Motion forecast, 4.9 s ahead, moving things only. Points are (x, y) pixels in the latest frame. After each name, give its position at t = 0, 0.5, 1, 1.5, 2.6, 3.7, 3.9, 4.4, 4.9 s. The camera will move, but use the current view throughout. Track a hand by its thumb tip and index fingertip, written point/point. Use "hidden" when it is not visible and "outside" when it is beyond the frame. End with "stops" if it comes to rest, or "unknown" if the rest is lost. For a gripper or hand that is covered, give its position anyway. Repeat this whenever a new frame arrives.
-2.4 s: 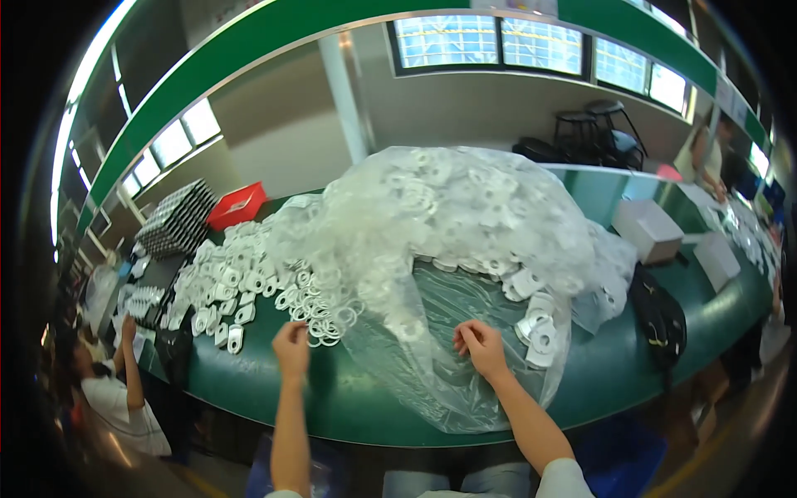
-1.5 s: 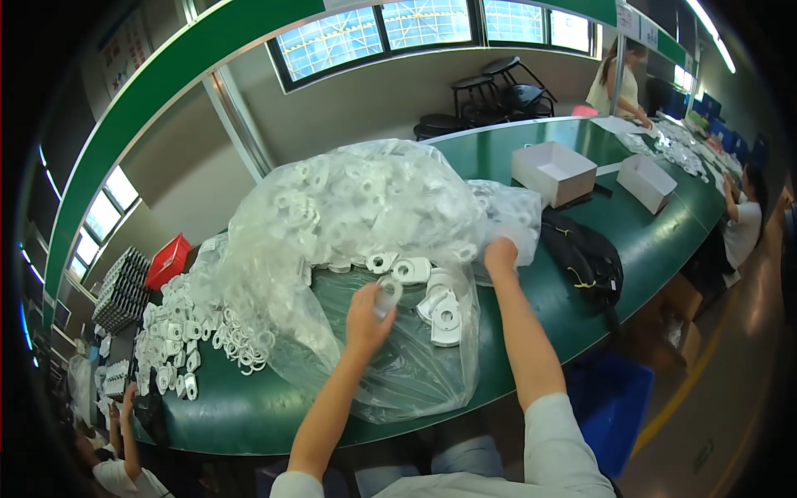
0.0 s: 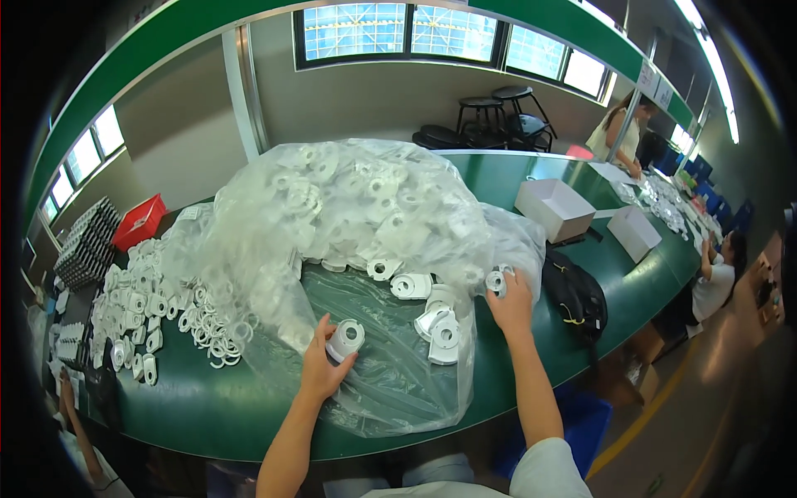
white plastic housing with round hole: (345, 340) (357, 346) (363, 353) (359, 350) (346, 355) (363, 361) (356, 362) stops
small round white insert: (497, 281) (391, 337) (370, 344) (360, 339) (347, 345) (362, 350) (355, 351) stops
white plastic split ring: hidden hidden hidden hidden (222, 366) (230, 368) (272, 359) (335, 344) (344, 350)
left hand: (352, 357)/(329, 318) (357, 352)/(352, 335) (361, 358)/(359, 339) (355, 349)/(354, 338) (211, 355)/(208, 354) (219, 356)/(220, 353) (260, 349)/(262, 343) (320, 342)/(321, 335) (332, 347)/(331, 346)
right hand: (489, 290)/(503, 276) (393, 347)/(400, 324) (378, 340)/(383, 355) (365, 339)/(357, 340) (346, 341)/(337, 343) (365, 344)/(354, 347) (365, 341)/(349, 348) stops

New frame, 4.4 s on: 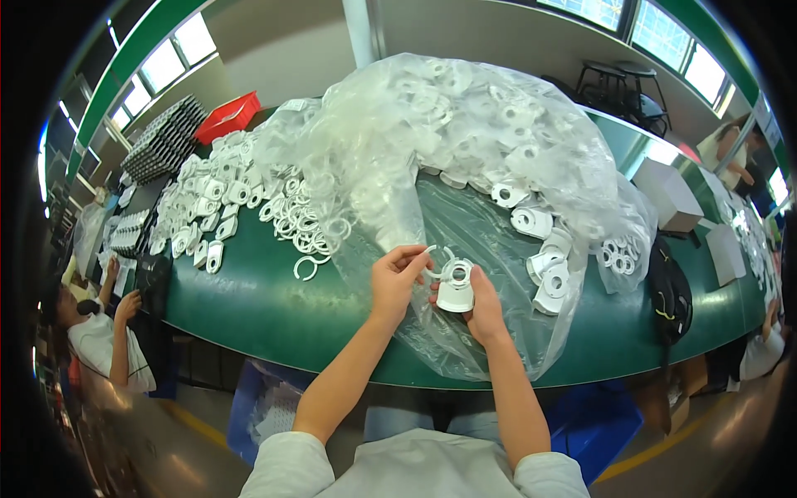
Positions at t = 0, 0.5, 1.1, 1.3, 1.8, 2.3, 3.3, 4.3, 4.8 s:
white plastic split ring: (438, 261) (447, 270) (455, 274) stops
left hand: (425, 255)/(426, 249) (437, 264)/(436, 262) (441, 269)/(434, 271) (440, 269)/(433, 271) (443, 270)/(436, 269) (444, 271)/(440, 268) (442, 271)/(437, 270) (441, 268)/(443, 265) (441, 270)/(444, 268)
right hand: (478, 265)/(449, 268) (476, 266)/(451, 268) (459, 279)/(452, 265) (451, 292)/(451, 265) (451, 291)/(452, 263) (455, 289)/(455, 261) (450, 293)/(453, 260) (454, 287)/(448, 269) (466, 274)/(451, 270)

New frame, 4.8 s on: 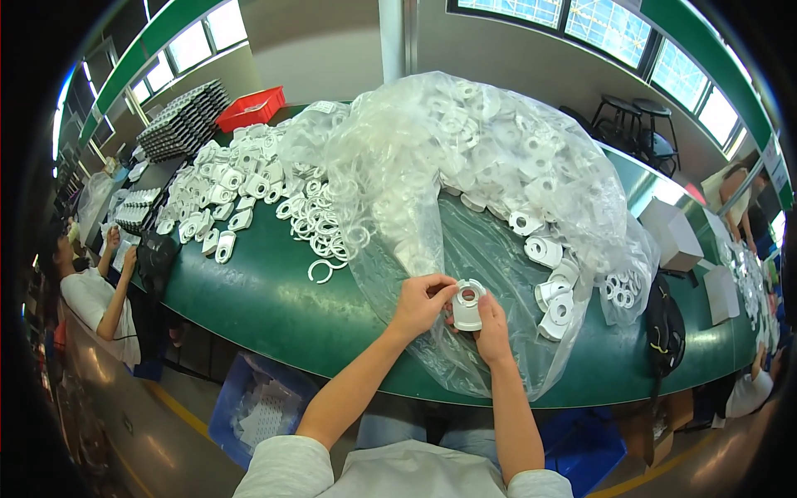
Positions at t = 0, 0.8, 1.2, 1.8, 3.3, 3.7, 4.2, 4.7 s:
white plastic housing with round hole: (467, 306) (457, 320) (463, 306) (257, 266) (247, 238) stops
small round white insert: (468, 295) (456, 310) (461, 296) hidden hidden hidden hidden hidden
white plastic split ring: (467, 293) (456, 307) (461, 293) hidden hidden hidden hidden hidden
white plastic housing with round hole: hidden hidden hidden hidden (478, 273) (444, 290) (450, 300) (452, 299)
small round white insert: hidden hidden hidden hidden (589, 293) (448, 285) stops
left hand: (455, 288)/(458, 287) (455, 297)/(457, 292) (457, 299)/(465, 277) (256, 284)/(251, 277) (474, 254)/(477, 257) (447, 278)/(457, 274) (435, 287)/(437, 278) (308, 283)/(305, 277)
right hand: (479, 295)/(464, 289) (468, 299)/(454, 312) (483, 289)/(459, 297) (484, 291)/(464, 298) (594, 291)/(591, 292) (456, 304)/(455, 289) (451, 297)/(442, 286) (455, 293)/(445, 288)

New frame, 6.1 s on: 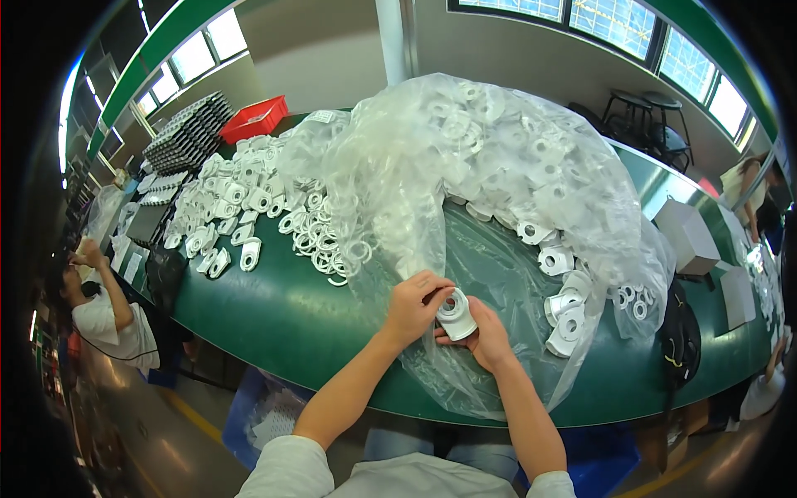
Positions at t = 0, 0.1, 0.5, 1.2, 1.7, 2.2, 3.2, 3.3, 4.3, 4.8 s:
white plastic housing with round hole: (455, 315) (456, 316) (460, 315) (465, 310) (467, 309) (464, 310) (457, 317) (456, 319) (457, 330) (461, 340)
small round white insert: (450, 304) (451, 305) (452, 304) (460, 300) (462, 298) (463, 298) (457, 306) (456, 308) (455, 320) (456, 329)
white plastic split ring: (447, 300) (448, 301) (450, 302) (457, 298) (459, 295) (462, 296) (459, 302) (458, 304) (455, 313) (455, 323)
left hand: (447, 291)/(450, 284) (449, 291)/(452, 284) (449, 292)/(451, 285) (445, 293)/(450, 285) (446, 292)/(450, 284) (449, 295)/(454, 288) (449, 297)/(458, 288) (448, 300)/(458, 292) (447, 311)/(452, 302) (448, 318)/(451, 312)
right hand: (473, 297)/(450, 300) (474, 298)/(450, 301) (457, 317)/(451, 299) (466, 310)/(459, 292) (465, 311)/(459, 294) (458, 317)/(454, 304) (467, 303)/(452, 305) (463, 307)/(451, 308) (466, 308)/(454, 323) (462, 316)/(454, 333)

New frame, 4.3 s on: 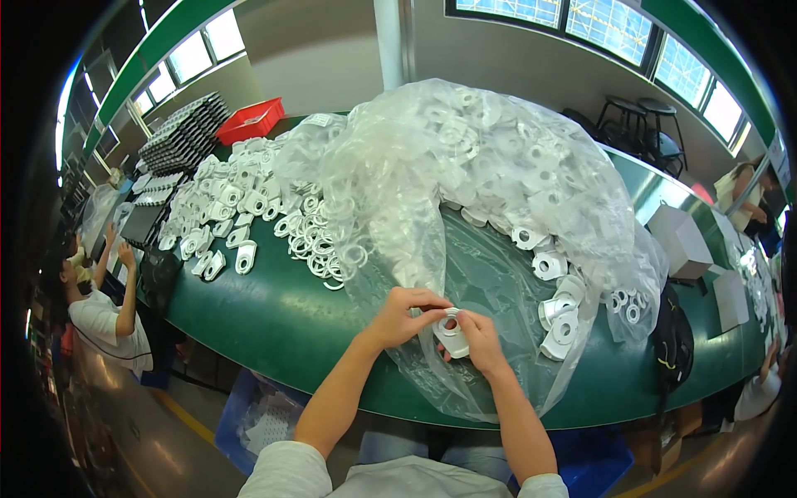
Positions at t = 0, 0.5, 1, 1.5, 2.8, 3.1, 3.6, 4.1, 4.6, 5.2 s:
white plastic housing with round hole: (452, 334) (455, 343) (457, 327) (458, 326) (229, 257) hidden hidden hidden hidden hidden
white plastic housing with round hole: hidden hidden hidden hidden hidden hidden (553, 306) (546, 312) (495, 287) (467, 283)
small round white insert: hidden hidden hidden hidden hidden hidden hidden (608, 307) (626, 317) (499, 277)
left hand: (442, 315)/(447, 306) (443, 322)/(446, 316) (448, 315)/(451, 308) (448, 317)/(456, 291) (259, 270)/(240, 254) (231, 262)/(217, 253) (292, 280)/(294, 262) (557, 326)/(554, 307) (498, 294)/(500, 271) (450, 286)/(455, 278)
right hand: (460, 312)/(449, 327) (456, 320)/(449, 337) (460, 318)/(452, 319) (475, 305)/(452, 311) (570, 331)/(562, 329) (619, 354)/(614, 351) (611, 307)/(615, 302) (601, 309)/(607, 306) (625, 304)/(627, 304) (499, 291)/(507, 265)

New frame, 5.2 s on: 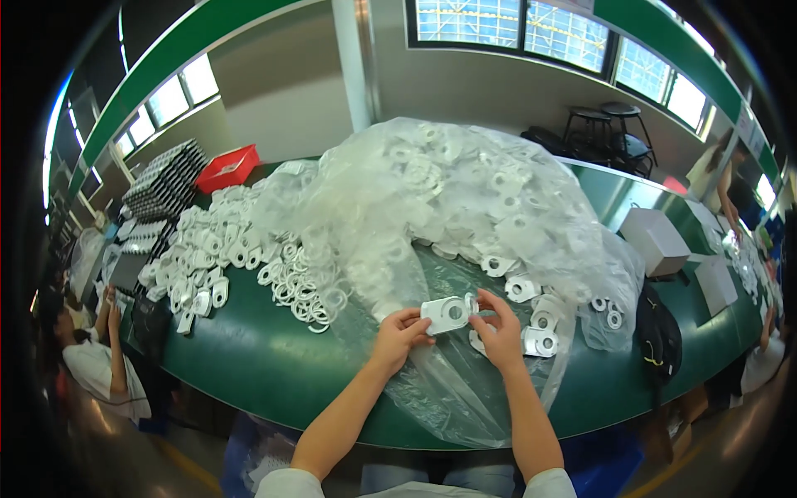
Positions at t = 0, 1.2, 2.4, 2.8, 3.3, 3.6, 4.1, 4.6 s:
white plastic housing with round hole: (445, 314) (434, 324) (410, 346) (413, 350) (415, 349) (417, 349) (418, 343) (421, 339)
small round white insert: (472, 305) (428, 316) (402, 337) (403, 339) (403, 339) (404, 340) (407, 334) (412, 329)
white plastic split ring: hidden hidden (348, 301) (386, 327) (396, 333) (399, 334) (403, 331) (408, 327)
left hand: (426, 319)/(430, 311) (326, 340)/(320, 332) (336, 293)/(341, 287) (384, 313)/(384, 309) (403, 328)/(400, 323) (404, 327)/(401, 322) (394, 323)/(395, 318) (398, 326)/(400, 315)
right hand: (473, 318)/(478, 292) (432, 327)/(419, 316) (409, 355)/(400, 335) (409, 359)/(399, 335) (410, 360)/(399, 335) (408, 350)/(400, 336) (413, 343)/(405, 331) (416, 340)/(410, 328)

